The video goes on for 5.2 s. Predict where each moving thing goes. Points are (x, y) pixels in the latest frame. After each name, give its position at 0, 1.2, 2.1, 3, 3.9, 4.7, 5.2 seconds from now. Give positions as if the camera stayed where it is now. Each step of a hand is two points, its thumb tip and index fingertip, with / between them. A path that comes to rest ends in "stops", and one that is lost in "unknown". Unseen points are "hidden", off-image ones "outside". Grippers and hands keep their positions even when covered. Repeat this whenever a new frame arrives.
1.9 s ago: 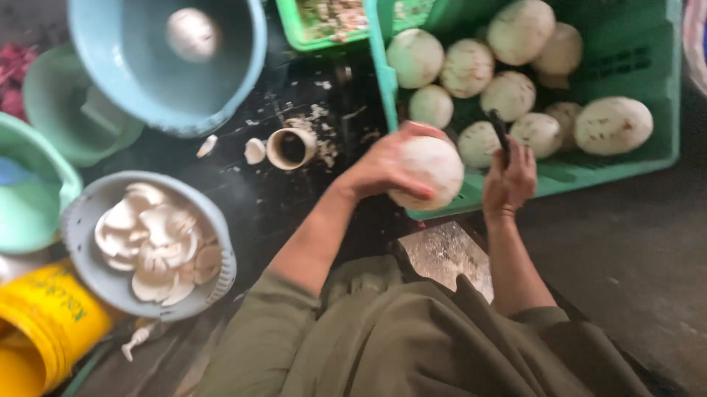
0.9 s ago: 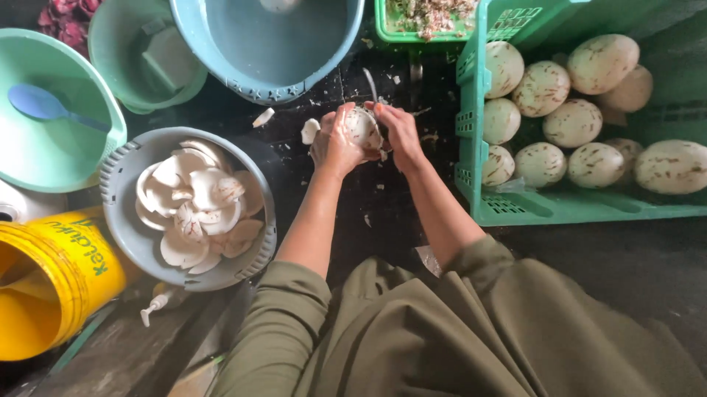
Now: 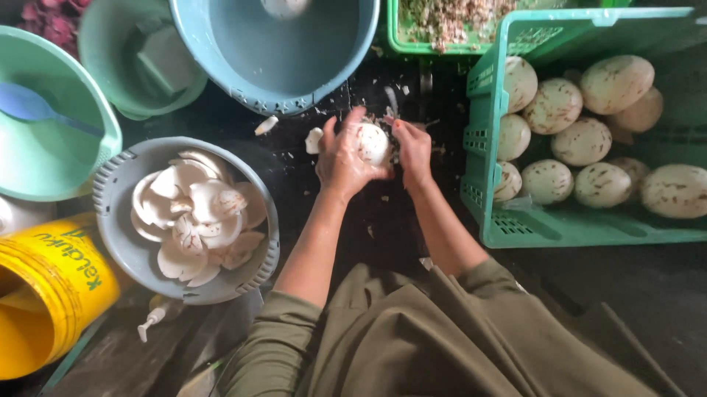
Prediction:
white peeled coconut: (365, 146) (369, 126) (373, 127) (369, 134) (379, 123) (375, 136) (378, 136)
black-handled knife: (394, 111) (369, 103) (360, 123) (393, 94) (369, 104) (393, 111) (395, 98)
left hand: (386, 176)/(361, 109) (360, 149)/(365, 114) (371, 157)/(364, 124) (378, 167)/(375, 111) (379, 101)/(371, 97) (373, 158)/(376, 115) (382, 172)/(380, 113)
right hand: (391, 121)/(387, 121) (377, 116)/(380, 116) (372, 132)/(377, 136) (385, 105)/(382, 100) (375, 121)/(375, 113) (391, 127)/(391, 121) (390, 101)/(385, 100)

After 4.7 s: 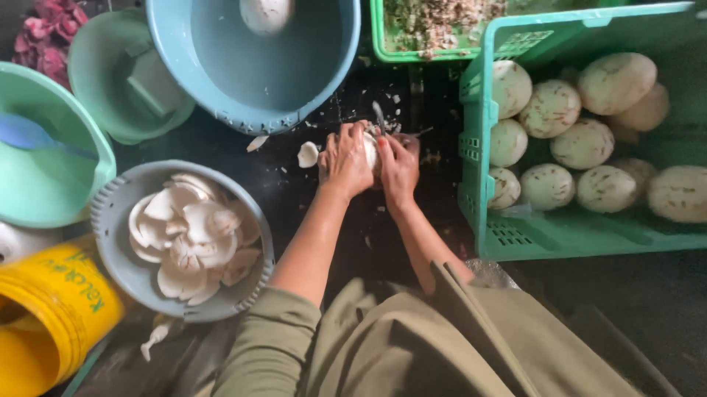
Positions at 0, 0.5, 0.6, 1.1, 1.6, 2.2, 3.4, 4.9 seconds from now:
black-handled knife: (382, 125) (385, 110) (392, 113) (377, 108) (396, 112) (388, 96) (392, 105) (390, 105)
left hand: (363, 172)/(365, 129) (373, 186)/(369, 127) (370, 187)/(378, 133) (367, 176)/(360, 121) (392, 180)/(365, 112) (385, 177)/(369, 116) (381, 172)/(374, 122) (372, 167)/(376, 125)
right hand: (380, 141)/(381, 134) (379, 113)/(374, 113) (384, 117)/(379, 120) (377, 124)/(372, 127) (389, 121)/(386, 118) (376, 105)/(376, 105) (385, 115)/(379, 111) (385, 113)/(380, 111)

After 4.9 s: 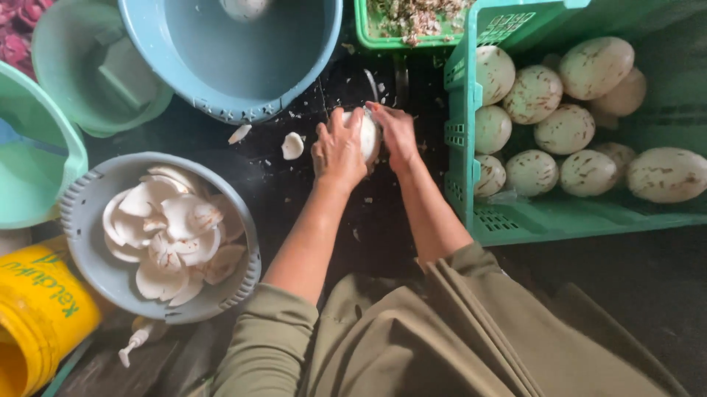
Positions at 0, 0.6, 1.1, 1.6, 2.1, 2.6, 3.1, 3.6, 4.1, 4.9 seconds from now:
white peeled coconut: (361, 136) (342, 139) (343, 136) (345, 141) (353, 146) (349, 148) (342, 151) (344, 140) (343, 147) (351, 137)
black-handled knife: (376, 95) (379, 108) (353, 118) (367, 98) (364, 113) (357, 103) (366, 128) (332, 134) (373, 118) (339, 136)
left hand: (359, 158)/(362, 114) (354, 167)/(332, 108) (336, 158)/(336, 116) (351, 170)/(346, 116) (353, 165)/(342, 117) (360, 171)/(343, 122) (356, 179)/(329, 125) (357, 174)/(333, 135) (360, 172)/(329, 116) (353, 150)/(335, 112)
right hand: (371, 103)/(366, 101) (374, 120)/(370, 113) (355, 136)/(353, 127) (363, 108)/(358, 102) (357, 127)/(353, 123) (357, 117)/(355, 114) (366, 129)/(364, 137) (336, 147)/(336, 134) (373, 135)/(375, 121) (345, 148)/(346, 136)

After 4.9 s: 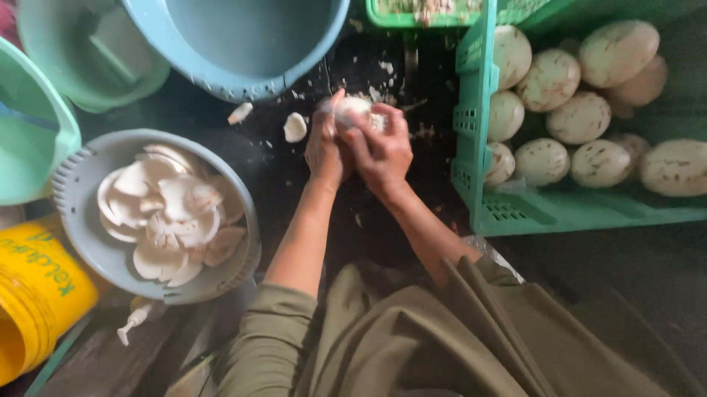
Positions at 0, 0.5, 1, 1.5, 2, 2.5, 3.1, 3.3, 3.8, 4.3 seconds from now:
white peeled coconut: (357, 119) (356, 127) (358, 127) (259, 26) (258, 19) stops
brown-speckled peeled coconut: (548, 79) (548, 79) (548, 79) (548, 79) (548, 79) (527, 83) (542, 104) (563, 90) (345, 131) (344, 131)
black-handled knife: (345, 118) (389, 90) (373, 92) (537, 180) (532, 171) (528, 169) (526, 170) (529, 177) (538, 165) (379, 93)
left hand: (359, 133)/(341, 92) (377, 163)/(353, 108) (372, 155)/(345, 99) (295, 45)/outside outside (514, 118)/(555, 54) (545, 132)/(558, 75) (558, 107)/(565, 38) (359, 128)/(324, 108) (367, 157)/(332, 104)
right hand: (351, 130)/(352, 117) (384, 103)/(384, 102) (380, 105)/(380, 101) (542, 187)/(553, 176) (534, 179)/(538, 176) (532, 181)/(536, 181) (527, 181)/(535, 184) (529, 182)/(536, 189) (541, 175)/(547, 175) (384, 113)/(370, 106)

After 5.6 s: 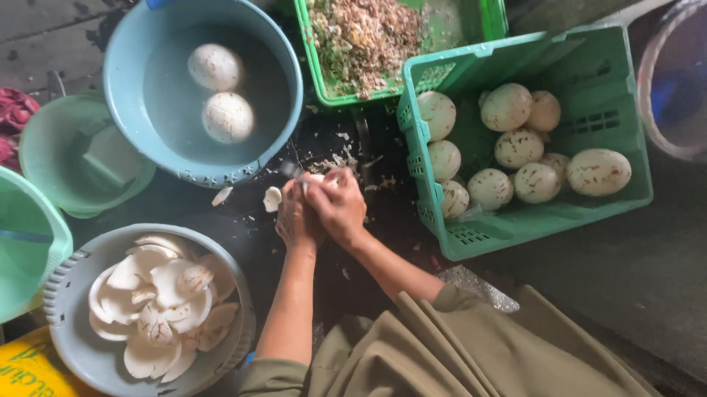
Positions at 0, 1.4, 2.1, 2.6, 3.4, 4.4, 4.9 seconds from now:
brown-speckled peeled coconut: (318, 190) (314, 190) (320, 190) (305, 203) (311, 198) (306, 205) (296, 215)
black-handled knife: (300, 176) (303, 199) (295, 163) (319, 171) (303, 169) (291, 201) (310, 171)
left hand: (320, 201)/(307, 181) (308, 198)/(289, 173) (336, 213)/(302, 172) (333, 223)/(294, 177) (325, 217)/(302, 177) (311, 217)/(291, 181) (318, 222)/(305, 187)
right hand: (310, 192)/(308, 181) (310, 209)/(308, 196) (305, 174)/(301, 163) (318, 184)/(315, 185) (311, 183)/(326, 172) (302, 206)/(302, 203) (314, 184)/(309, 187)

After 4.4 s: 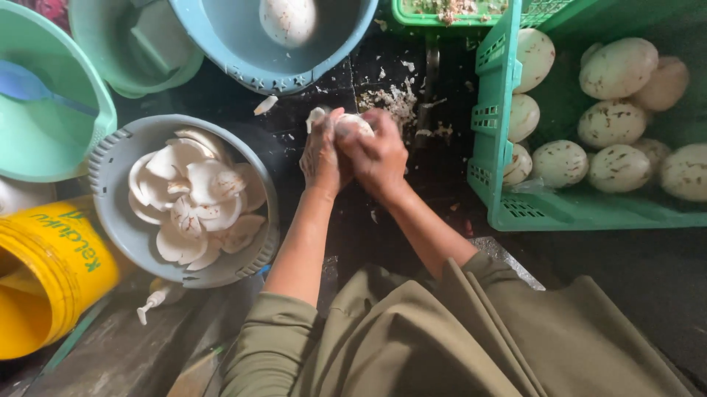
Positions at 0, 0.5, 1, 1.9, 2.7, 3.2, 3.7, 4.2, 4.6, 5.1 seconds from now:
brown-speckled peeled coconut: (351, 136) (337, 145) (352, 138) (351, 138) (351, 139) (348, 143) (345, 136) (344, 141) (339, 136) (348, 138)
black-handled knife: (338, 127) (363, 99) (369, 97) (360, 96) (345, 131) (378, 96) (325, 150) (346, 94) (307, 144) hidden
left hand: (354, 150)/(342, 105) (359, 157)/(354, 116) (358, 153)/(354, 108) (352, 154)/(349, 110) (343, 157)/(341, 112) (364, 162)/(334, 116) (352, 158)/(333, 115) (363, 177)/(336, 114) (352, 168)/(330, 126) (358, 156)/(330, 104)
right hand: (349, 135)/(348, 132) (365, 114)/(359, 116) (370, 117)/(369, 116) (361, 112)/(363, 112) (359, 148)/(353, 132) (378, 106)/(373, 104) (338, 155)/(330, 142) (353, 110)/(375, 99) (315, 153)/(308, 137) (352, 141)/(347, 146)

